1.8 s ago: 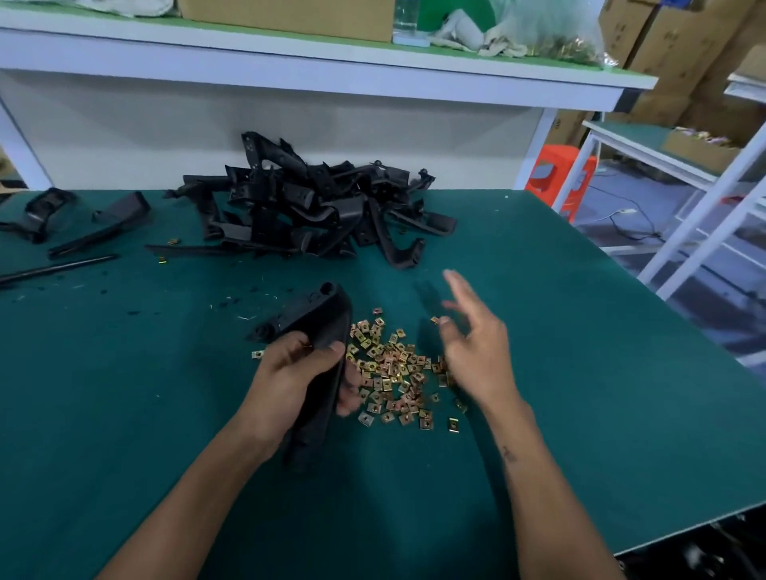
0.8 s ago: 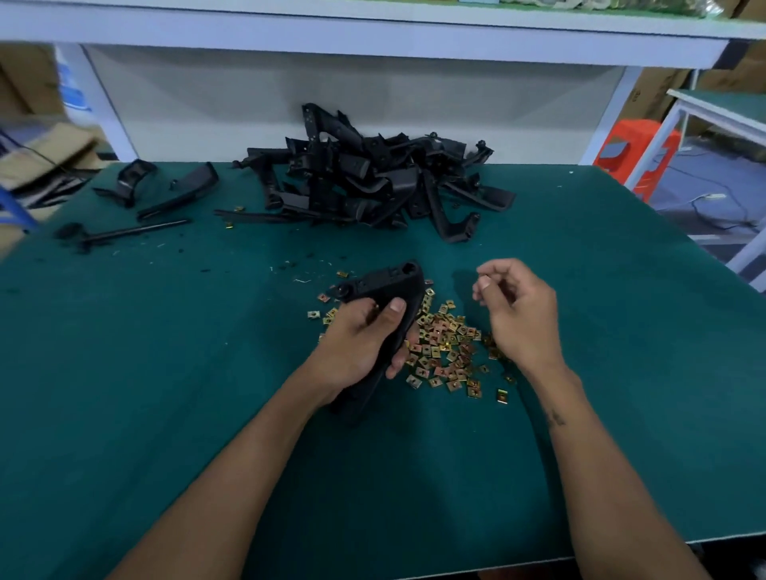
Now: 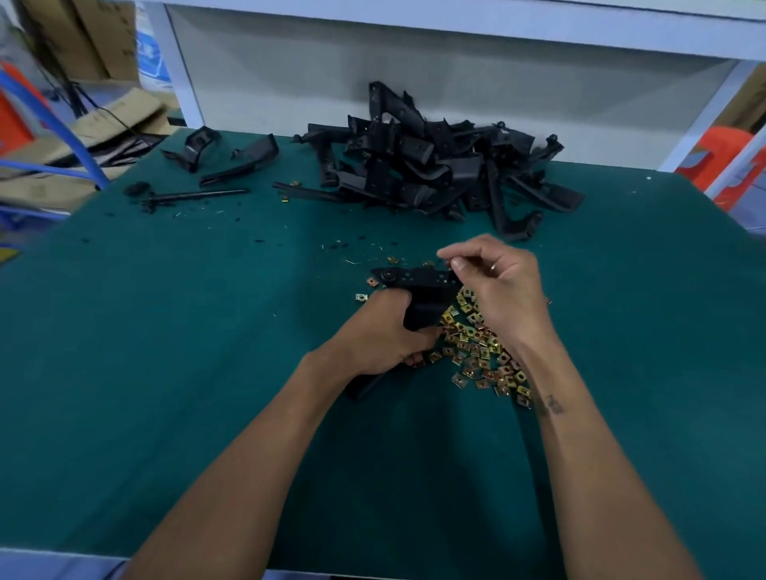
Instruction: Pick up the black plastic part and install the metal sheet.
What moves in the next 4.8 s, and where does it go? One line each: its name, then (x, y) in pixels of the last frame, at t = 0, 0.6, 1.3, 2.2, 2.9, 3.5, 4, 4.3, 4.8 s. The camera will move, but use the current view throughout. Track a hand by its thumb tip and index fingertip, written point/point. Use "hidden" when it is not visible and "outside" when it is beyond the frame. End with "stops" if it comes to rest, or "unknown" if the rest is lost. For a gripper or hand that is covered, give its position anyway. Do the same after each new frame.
small brass metal clip: (448, 261) (444, 264) (445, 266) (450, 274) (451, 284) (430, 266) (436, 270) stops
small brass metal clip: hidden hidden hidden hidden hidden (521, 338) (535, 281) (442, 236) (419, 231)
left hand: (436, 330)/(421, 328) (437, 331)/(432, 330) (428, 299)/(420, 328) (434, 300)/(427, 327) (432, 300)/(425, 327) (420, 290)/(414, 319) (424, 294)/(416, 321) stops
right hand: (452, 262)/(438, 254) (445, 264)/(441, 264) (444, 264)/(440, 261) (459, 266)/(450, 270) (464, 253)/(449, 282) (511, 339)/(520, 333) (524, 288)/(532, 279) (438, 246)/(442, 234) (418, 233)/(423, 221)

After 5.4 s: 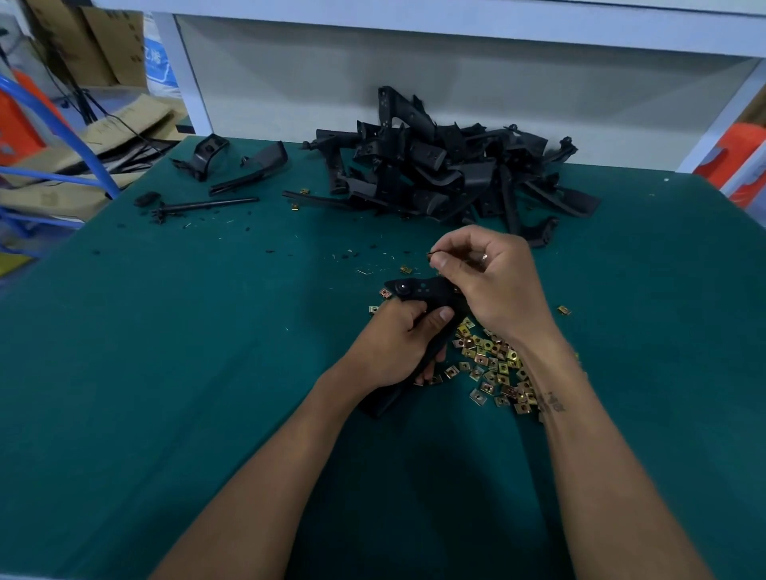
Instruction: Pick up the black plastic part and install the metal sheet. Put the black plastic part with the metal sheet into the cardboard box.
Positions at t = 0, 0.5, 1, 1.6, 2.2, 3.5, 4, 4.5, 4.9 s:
black angled plastic part: (429, 332) (428, 335) (426, 335) (426, 338) (424, 340) (620, 269) outside hidden hidden
small brass metal clip: (431, 256) (416, 266) (420, 267) (424, 280) (423, 294) hidden hidden hidden hidden
left hand: (446, 306)/(435, 341) (448, 307)/(434, 345) (446, 306)/(437, 339) (446, 307)/(447, 331) (442, 310)/(439, 337) (600, 313)/(635, 329) outside outside (420, 294)/(444, 294)
right hand: (436, 257)/(433, 257) (423, 263)/(411, 260) (425, 262)/(416, 262) (427, 268)/(419, 270) (435, 259)/(433, 295) (605, 315)/(607, 297) outside outside (512, 235)/(524, 225)

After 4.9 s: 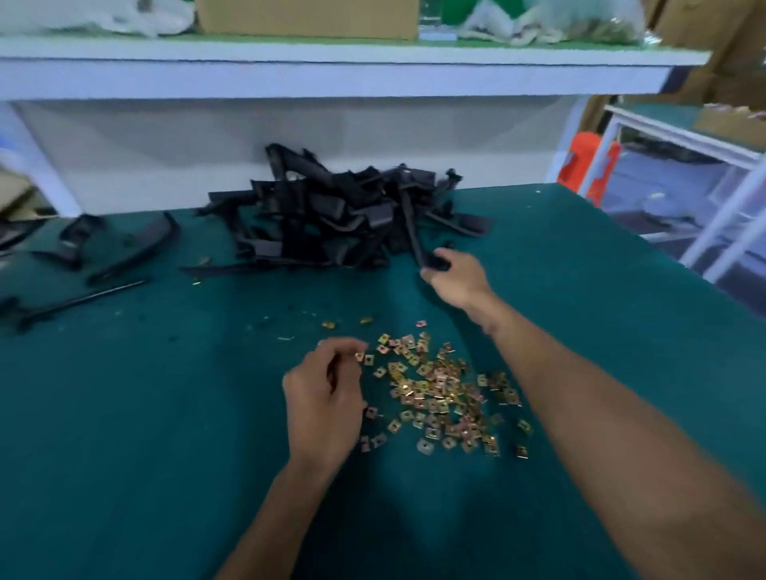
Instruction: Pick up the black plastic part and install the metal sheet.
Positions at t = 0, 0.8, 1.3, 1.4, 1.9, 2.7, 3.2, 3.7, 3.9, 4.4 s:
black angled plastic part: (415, 239) (409, 250) (394, 331) (393, 355) (368, 330) (334, 350) (361, 349) (368, 354) (370, 354) (377, 357)
small brass metal clip: hidden hidden hidden hidden hidden (450, 372) (453, 356) (392, 337) (398, 339) (407, 347)
left hand: (345, 354)/(367, 349) (331, 352)/(354, 347) (314, 333)/(315, 306) (332, 334)/(340, 324) (354, 354)/(353, 357) (375, 355)/(324, 387) (386, 369)/(340, 377) (390, 371)/(349, 378) (392, 372)/(347, 380) (395, 380)/(353, 383)
right hand: (422, 269)/(431, 256) (409, 285)/(439, 285) (446, 323)/(416, 301) (441, 337)/(407, 324) (440, 324)/(388, 312) (450, 378)/(444, 361) (458, 359)/(453, 359) (394, 340)/(397, 328) (401, 341)/(403, 332) (408, 348)/(411, 341)

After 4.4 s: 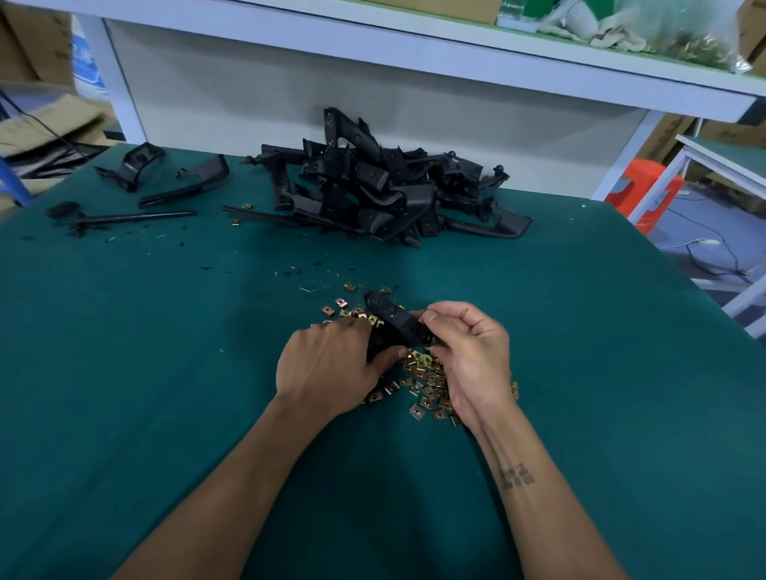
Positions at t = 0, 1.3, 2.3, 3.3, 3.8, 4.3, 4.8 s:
small brass metal clip: hidden hidden hidden (471, 336) (478, 328) (468, 343) (449, 326)
right hand: (422, 318)/(427, 311) (410, 324)/(409, 318) (453, 344)/(452, 335) (471, 333)/(466, 317) (480, 329)/(471, 325) (480, 339)/(467, 326) (450, 326)/(443, 318)

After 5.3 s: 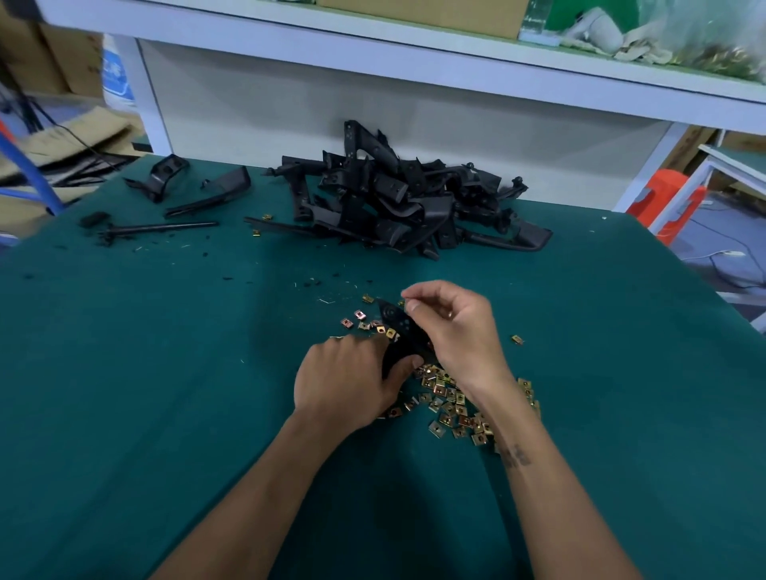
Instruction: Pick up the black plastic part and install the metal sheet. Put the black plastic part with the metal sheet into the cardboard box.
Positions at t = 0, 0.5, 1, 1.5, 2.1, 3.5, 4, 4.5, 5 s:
black angled plastic part: (403, 335) (403, 338) (397, 335) (395, 328) (451, 275) hidden hidden hidden hidden
black angled plastic part: hidden hidden hidden hidden hidden hidden hidden (388, 215) (370, 275)
small brass metal clip: hidden hidden hidden (425, 330) (464, 225) hidden hidden hidden hidden
small brass metal clip: (405, 303) (409, 308) (404, 323) (396, 312) (426, 235) hidden hidden hidden hidden
left hand: (419, 355)/(376, 364) (419, 354)/(378, 360) (414, 356)/(377, 361) (406, 335)/(373, 345) (438, 288)/(437, 324) (681, 466)/(717, 480) (399, 323)/(419, 327) (390, 321)/(412, 321) (369, 277)/(375, 266)
right hand: (410, 302)/(402, 297) (412, 312)/(409, 305) (408, 319)/(406, 322) (452, 306)/(425, 304) (420, 343)/(412, 344) outside (411, 258)/(401, 256) (411, 233)/(406, 221) (399, 348)/(383, 321)

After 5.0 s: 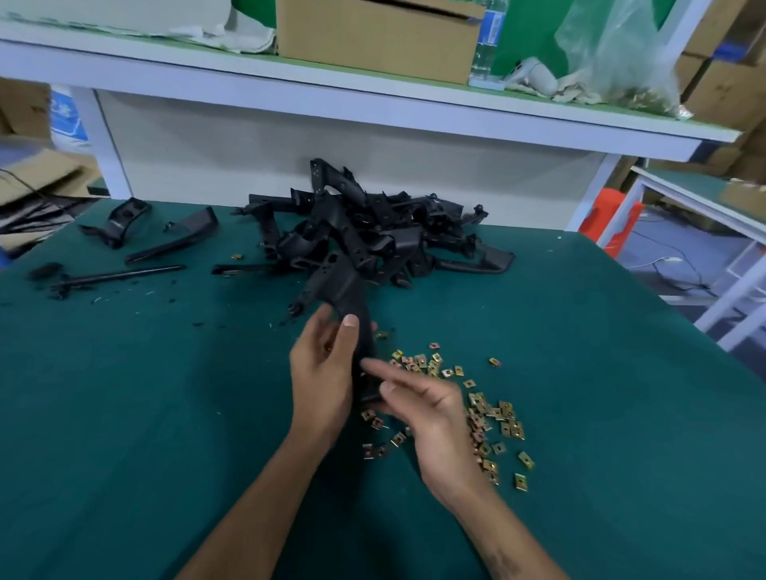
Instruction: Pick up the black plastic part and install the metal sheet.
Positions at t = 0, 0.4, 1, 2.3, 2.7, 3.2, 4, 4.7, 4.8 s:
black angled plastic part: (349, 313) (337, 333) (378, 371) (402, 383) stops
small brass metal clip: hidden hidden (458, 369) (437, 355) (461, 343) (453, 337) (433, 362) stops
left hand: (349, 315)/(354, 303) (327, 325)/(350, 332) (400, 385)/(366, 393) (420, 402)/(387, 403) (421, 399)/(387, 400) (419, 400)/(386, 401) (420, 397)/(387, 398) (419, 386)/(384, 402) (419, 387)/(385, 402)
right hand: (385, 386)/(366, 359) (471, 359)/(459, 340) (456, 367)/(456, 360) (438, 356)/(437, 343) (459, 358)/(460, 334) (451, 345)/(447, 341) (433, 366)/(434, 359) (430, 360)/(433, 357) (430, 359)/(432, 356)

